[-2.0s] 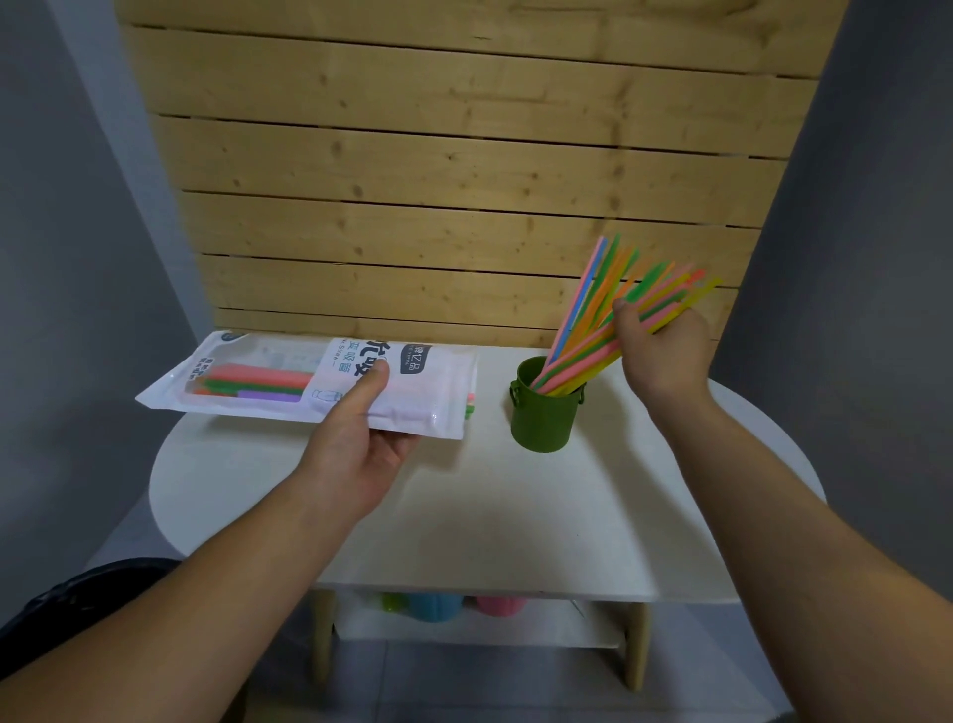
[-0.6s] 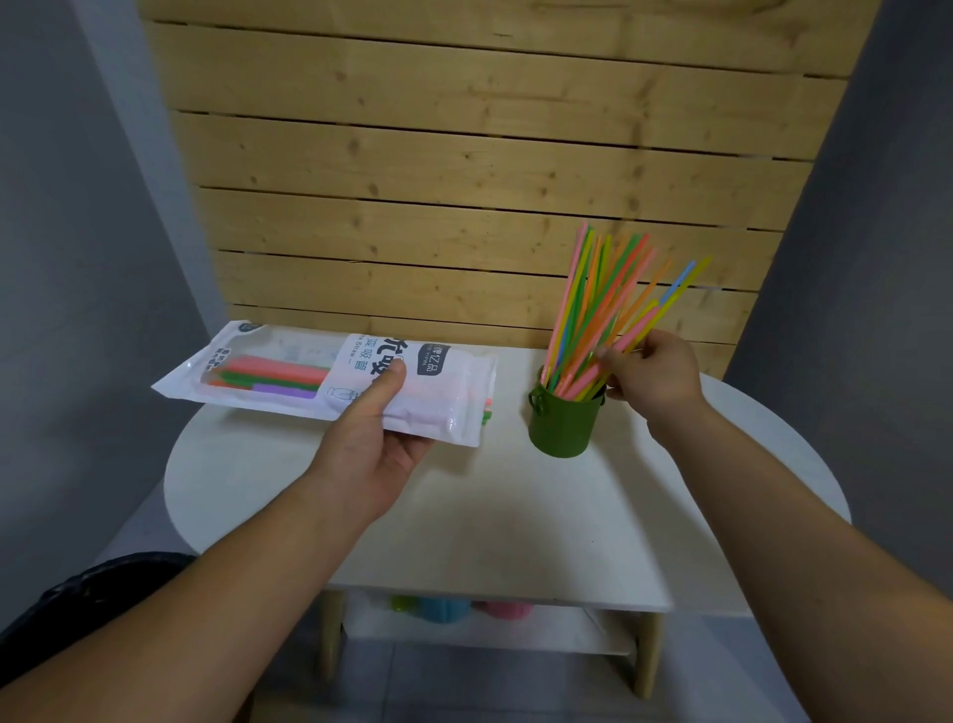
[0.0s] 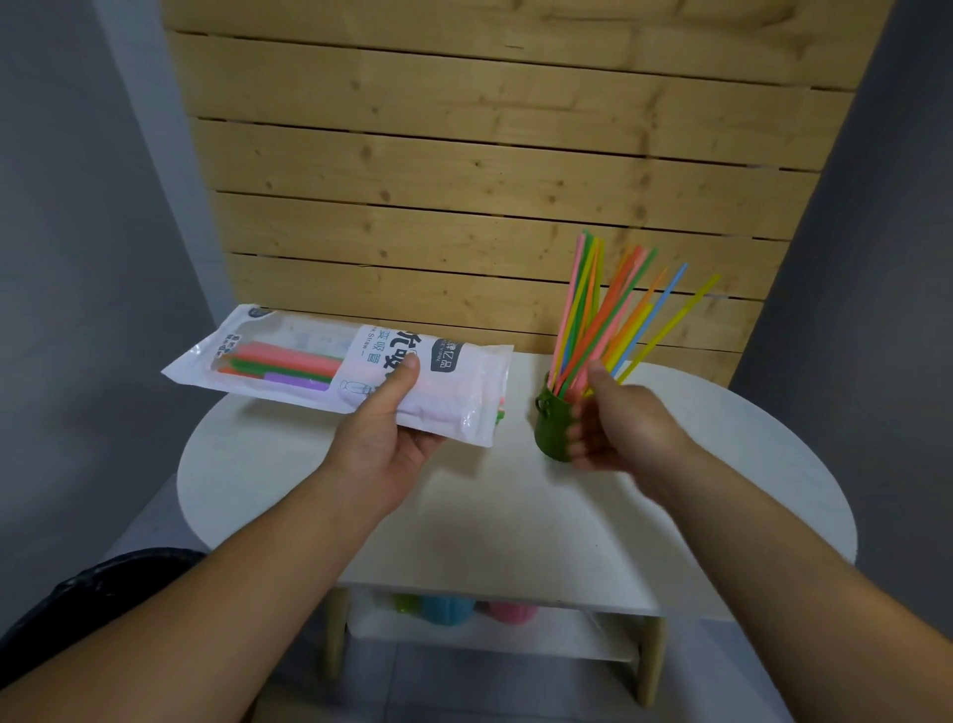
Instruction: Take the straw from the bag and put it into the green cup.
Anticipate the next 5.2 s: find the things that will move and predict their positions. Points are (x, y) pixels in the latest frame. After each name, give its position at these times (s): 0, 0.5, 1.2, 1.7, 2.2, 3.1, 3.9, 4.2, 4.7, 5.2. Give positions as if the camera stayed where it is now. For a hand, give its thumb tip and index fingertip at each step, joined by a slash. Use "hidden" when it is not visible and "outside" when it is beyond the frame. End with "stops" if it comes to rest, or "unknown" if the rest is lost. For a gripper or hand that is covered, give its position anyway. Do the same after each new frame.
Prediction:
white plastic straw bag: (347, 370) (359, 338) (337, 364) (343, 368) (343, 370) (321, 378) (351, 380) (355, 380) (365, 343) (358, 337)
pair of pink and green straws: hidden hidden (433, 373) (456, 377) (487, 380) (725, 330) (656, 343) (651, 353) (668, 363) (668, 363)
left hand: (426, 359)/(423, 348) (455, 367)/(450, 348) (421, 354)/(420, 345) (424, 354)/(422, 343) (422, 351)/(418, 343) (407, 358)/(401, 353) (432, 368)/(422, 357) (435, 369)/(427, 357) (461, 369)/(455, 351) (456, 369)/(445, 348)
right hand: (591, 359)/(573, 411) (538, 377)/(492, 381) (520, 396)/(519, 392) (505, 375)/(501, 380) (526, 363)/(526, 374) (714, 311)/(711, 321) (620, 338)/(627, 350) (615, 358)/(629, 366) (559, 373)/(503, 407) (551, 382)/(508, 394)

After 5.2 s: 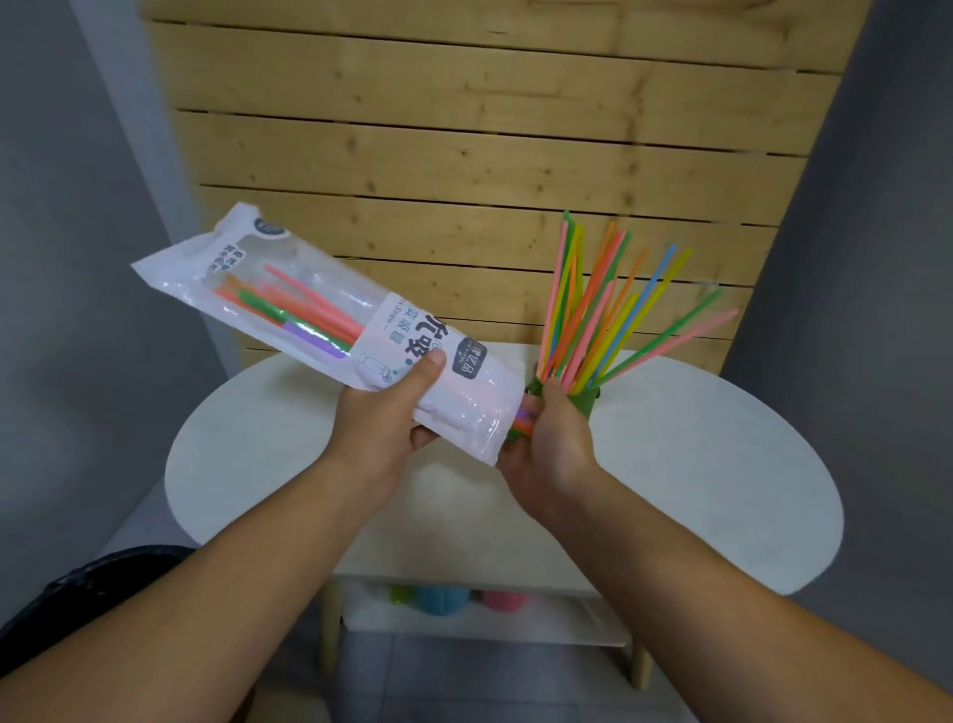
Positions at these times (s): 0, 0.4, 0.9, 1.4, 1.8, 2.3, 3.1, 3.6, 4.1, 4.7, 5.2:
white plastic straw bag: (343, 328) (321, 354) (327, 366) (328, 369) (320, 368) (334, 372) (334, 377) (332, 377) (314, 378) (334, 381) (347, 380)
bunch of purple, pink and orange straws: (402, 355) (392, 361) (407, 367) (413, 370) (408, 365) (436, 358) (477, 339) (518, 326) (620, 325) (710, 337) (657, 344)
left hand: (442, 358)/(431, 338) (415, 351)/(407, 339) (417, 352)/(408, 343) (411, 350)/(408, 342) (402, 346)/(396, 338) (411, 350)/(402, 346) (396, 339)/(407, 343) (397, 343)/(403, 344) (387, 345)/(386, 341) (412, 352)/(409, 347) (428, 356)/(422, 352)
right hand: (538, 370)/(496, 383) (507, 382)/(503, 387) (521, 363)/(524, 369) (528, 358)/(527, 358) (513, 348)/(502, 372) (529, 330)/(511, 345) (559, 303)/(541, 307) (611, 284)/(587, 297) (726, 294)/(699, 300) (816, 293)/(774, 312) (676, 302)/(661, 320)

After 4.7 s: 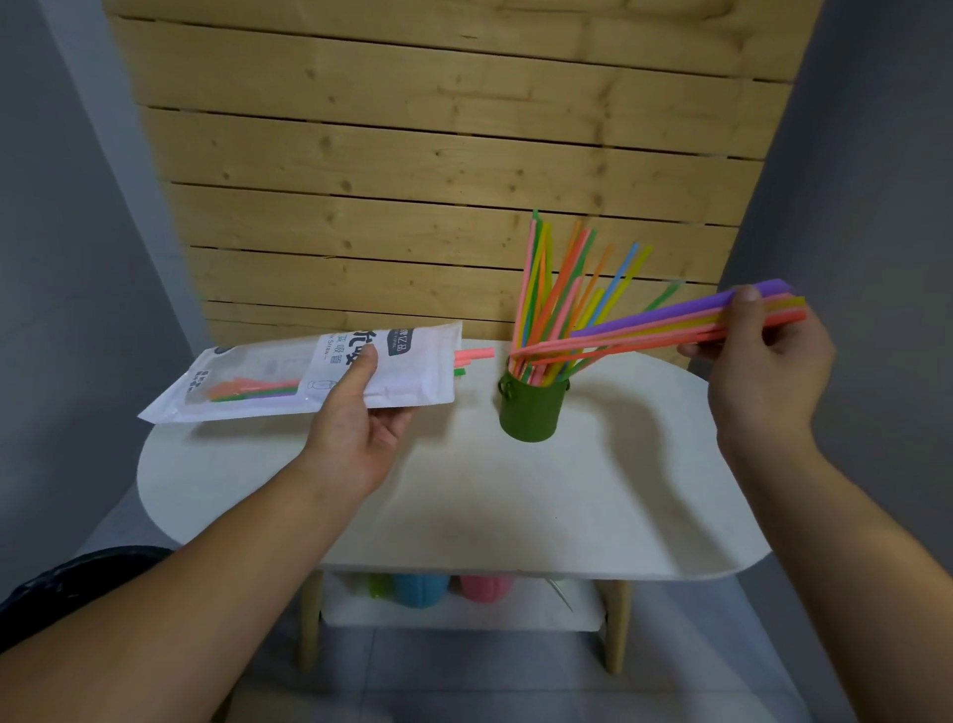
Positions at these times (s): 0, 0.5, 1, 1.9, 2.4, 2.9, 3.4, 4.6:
white plastic straw bag: (308, 374) (321, 373) (314, 370) (310, 367) (313, 309) (306, 349) (330, 363) (332, 368)
bunch of purple, pink and orange straws: (661, 326) (614, 334) (593, 322) (599, 330) stops
bunch of pink straws: hidden hidden hidden hidden (384, 341) (395, 368) (417, 379) (487, 362)
left hand: (385, 346)/(383, 342) (400, 350)/(396, 347) (388, 349)/(390, 346) (387, 347)/(386, 341) (414, 342)/(410, 320) (392, 344)/(390, 335) (404, 355)/(405, 345) (406, 360)/(405, 350)
right hand: (758, 286)/(722, 304) (634, 295)/(622, 313) (585, 301)/(581, 322) (557, 412)/(579, 416) (526, 361)/(476, 383) (496, 377)/(486, 392) (492, 389)/(499, 398) (552, 358)/(552, 354)

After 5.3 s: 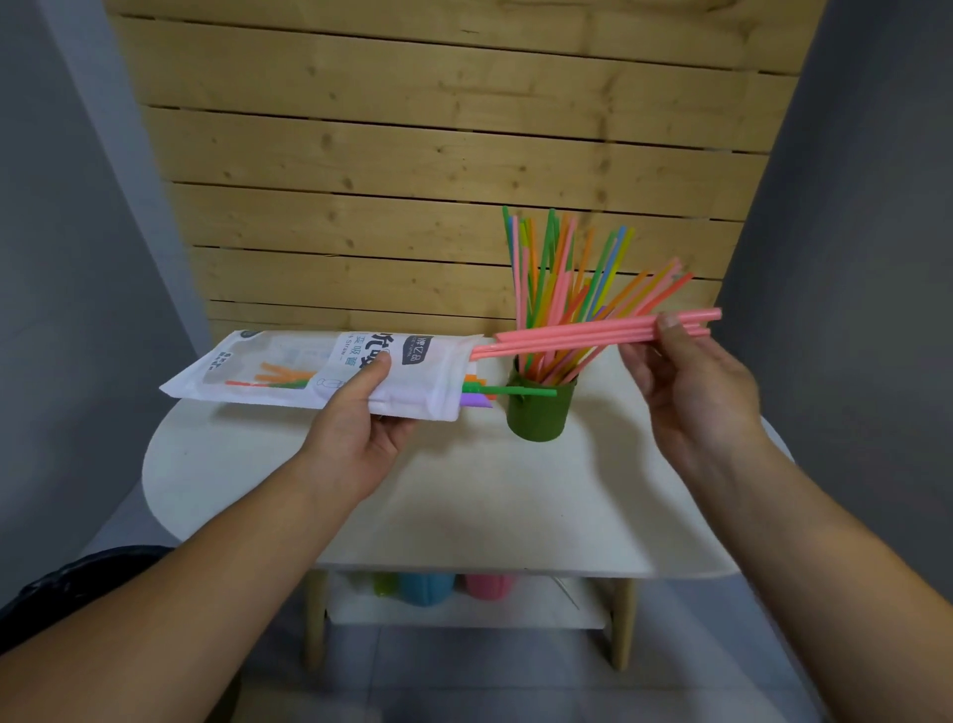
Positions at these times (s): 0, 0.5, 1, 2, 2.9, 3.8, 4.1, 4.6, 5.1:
white plastic straw bag: (325, 373) (324, 374) (339, 375) (338, 373) (323, 362) (315, 364) (316, 366) (312, 368) (303, 365)
bunch of pink straws: (596, 334) (653, 314) (657, 315) (612, 326) (609, 337) stops
bunch of green, purple and red straws: (410, 391) (409, 391) (422, 396) (416, 397) (403, 388) (425, 389) (431, 390) (437, 389) (464, 380)
left hand: (400, 356)/(401, 351) (403, 360)/(402, 355) (417, 363)/(415, 356) (412, 361)/(412, 356) (405, 353)/(401, 342) (401, 354)/(395, 345) (400, 354)/(395, 348) (401, 360)/(392, 349) (391, 352)/(381, 342)
right hand: (660, 320)/(651, 319) (739, 289)/(722, 291) (718, 275)/(701, 288) (602, 319)/(594, 315) (541, 380)/(524, 412) (508, 385)/(514, 386) (518, 383)/(518, 385) (520, 386)/(523, 386) (553, 368)/(552, 367)

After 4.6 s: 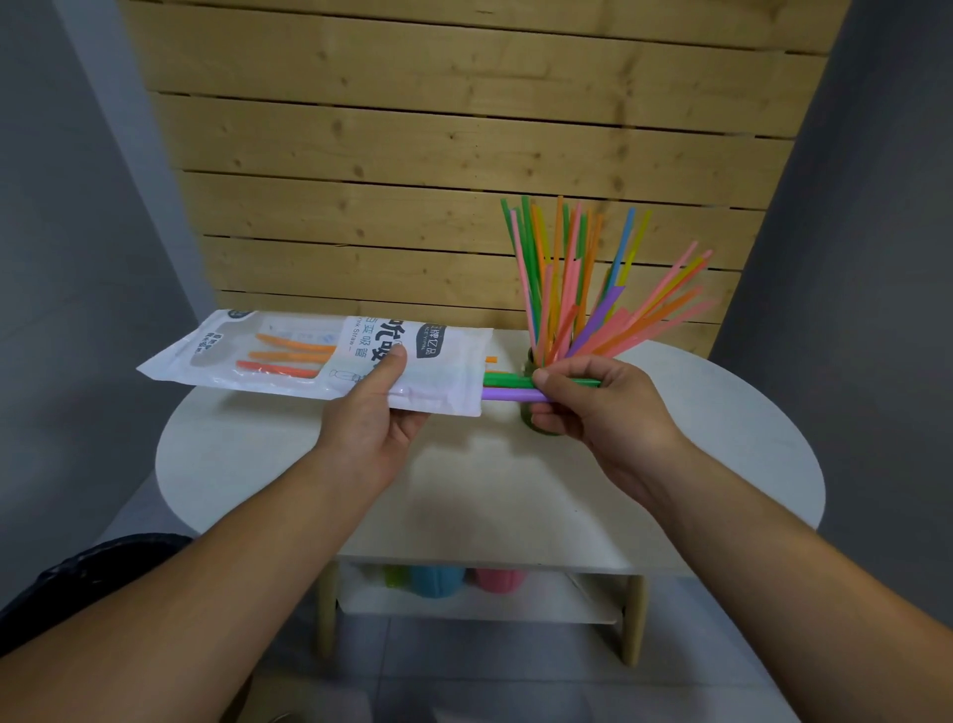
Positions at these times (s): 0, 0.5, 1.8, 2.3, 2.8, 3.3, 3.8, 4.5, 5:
white plastic straw bag: (323, 359) (315, 356) (321, 358) (302, 361) (287, 364) (307, 364) (323, 364) stops
bunch of green, purple and red straws: (450, 382) (477, 372) (474, 374) (528, 360) (642, 347) (702, 333) (641, 320) (611, 317) (603, 321)
bunch of orange, green and red straws: hidden hidden hidden hidden (340, 360) (370, 364) (387, 370) stops
left hand: (413, 351)/(404, 340) (403, 343)/(393, 333) (404, 346)/(396, 337) (387, 343)/(378, 338) (374, 342)/(365, 338) (395, 347)/(386, 342) (410, 354)/(404, 348) stops
right hand: (535, 379)/(538, 379) (570, 361)/(569, 359) (540, 354)/(531, 360) (602, 335)/(592, 345) (720, 320)/(709, 330) (742, 295)/(729, 320) (650, 291)/(649, 308) (600, 299)/(606, 302) (583, 328)/(611, 326)

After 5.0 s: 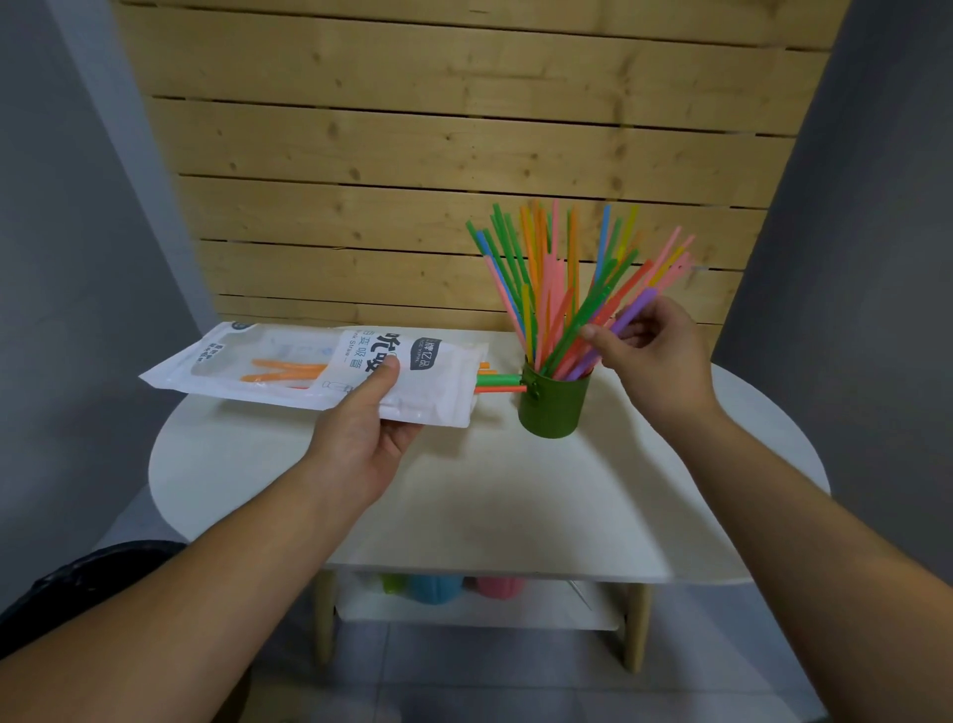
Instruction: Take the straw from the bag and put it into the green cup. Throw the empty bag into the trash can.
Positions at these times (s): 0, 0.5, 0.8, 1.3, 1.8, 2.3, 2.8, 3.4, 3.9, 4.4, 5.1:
white plastic straw bag: (322, 370) (323, 362) (331, 321) (300, 347) (304, 357) (311, 369) (289, 374) (332, 373) (333, 371) (329, 371) (374, 368)
bunch of orange, green and red straws: (384, 379) (383, 372) (397, 371) (407, 381) (432, 377) (487, 372) (664, 331) (662, 327) (610, 330) (604, 331) (593, 336)
left hand: (406, 358)/(399, 350) (404, 351)/(399, 337) (429, 351)/(422, 326) (390, 343)/(383, 327) (393, 349)/(383, 337) (393, 353)/(386, 347) (380, 351)/(372, 348) (415, 361)/(409, 353) (413, 361)/(405, 351) (406, 359)/(401, 350) (431, 380)/(436, 362)
right hand: (580, 331)/(609, 328) (547, 374)/(541, 411) (547, 362)/(504, 401) (507, 377)/(507, 387) (516, 376)/(511, 382) (534, 348)/(524, 349) (693, 302)/(680, 311) (653, 299)/(645, 308) (580, 319)/(581, 332) (568, 340)/(569, 345) (538, 371)/(510, 409)

